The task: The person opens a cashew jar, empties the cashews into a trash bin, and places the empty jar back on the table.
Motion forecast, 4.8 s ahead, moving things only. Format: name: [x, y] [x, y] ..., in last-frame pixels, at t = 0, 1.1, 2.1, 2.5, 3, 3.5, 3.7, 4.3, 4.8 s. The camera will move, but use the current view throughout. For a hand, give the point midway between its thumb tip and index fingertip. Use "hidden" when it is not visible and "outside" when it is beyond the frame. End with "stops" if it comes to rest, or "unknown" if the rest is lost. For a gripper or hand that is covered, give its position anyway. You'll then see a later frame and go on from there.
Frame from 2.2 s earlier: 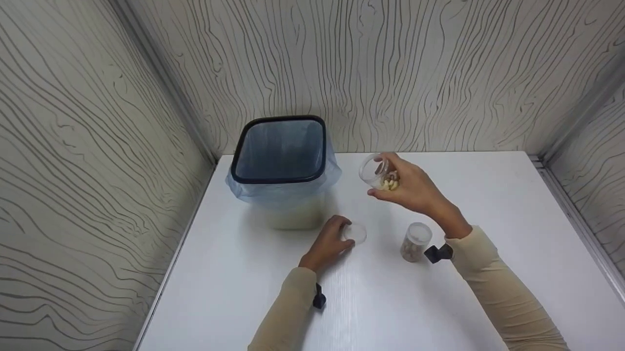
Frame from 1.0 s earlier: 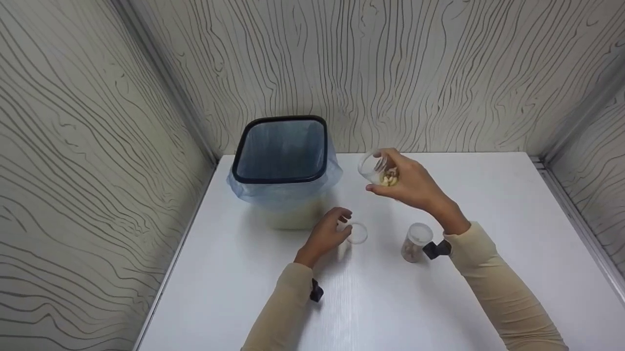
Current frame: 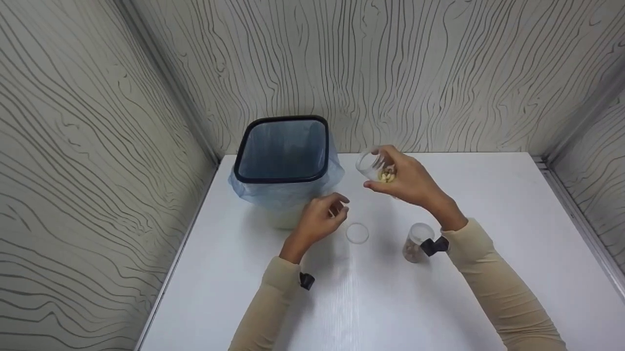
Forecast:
clear plastic cashew jar: [376, 167] [370, 159] [362, 154] [359, 153] [354, 151] [350, 152] [348, 152] [344, 151] [341, 151]
left hand: [355, 215] [345, 201] [332, 187] [326, 180] [314, 170] [304, 163] [301, 159] [286, 154] [271, 153]
right hand: [376, 178] [371, 171] [362, 165] [359, 163] [353, 162] [350, 162] [348, 162] [345, 162] [343, 162]

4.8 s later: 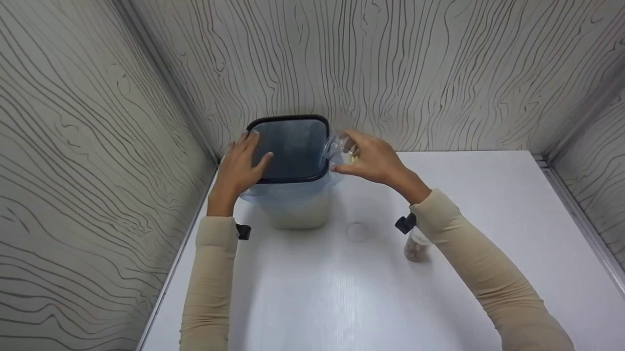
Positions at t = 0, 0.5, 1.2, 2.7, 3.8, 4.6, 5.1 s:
clear plastic cashew jar: [342, 150] [340, 150] [337, 149] [334, 144] stops
right hand: [344, 162] [341, 164] [339, 163] [337, 155] stops

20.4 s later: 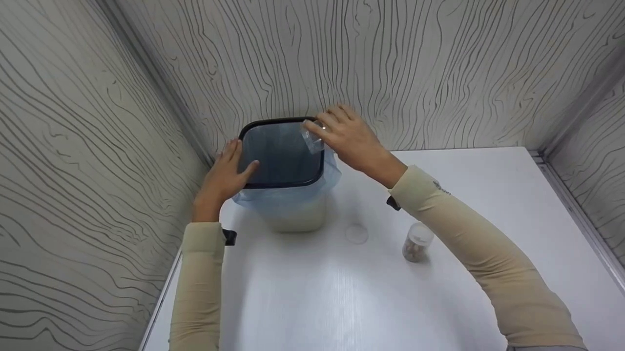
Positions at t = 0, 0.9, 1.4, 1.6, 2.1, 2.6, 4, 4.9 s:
clear plastic cashew jar: [316, 138] [316, 138] [318, 136] [321, 135] [325, 133] [336, 129] [358, 134] [376, 140]
right hand: [325, 139] [326, 141] [329, 143] [330, 142] [336, 141] [345, 138] [365, 144] [382, 149]

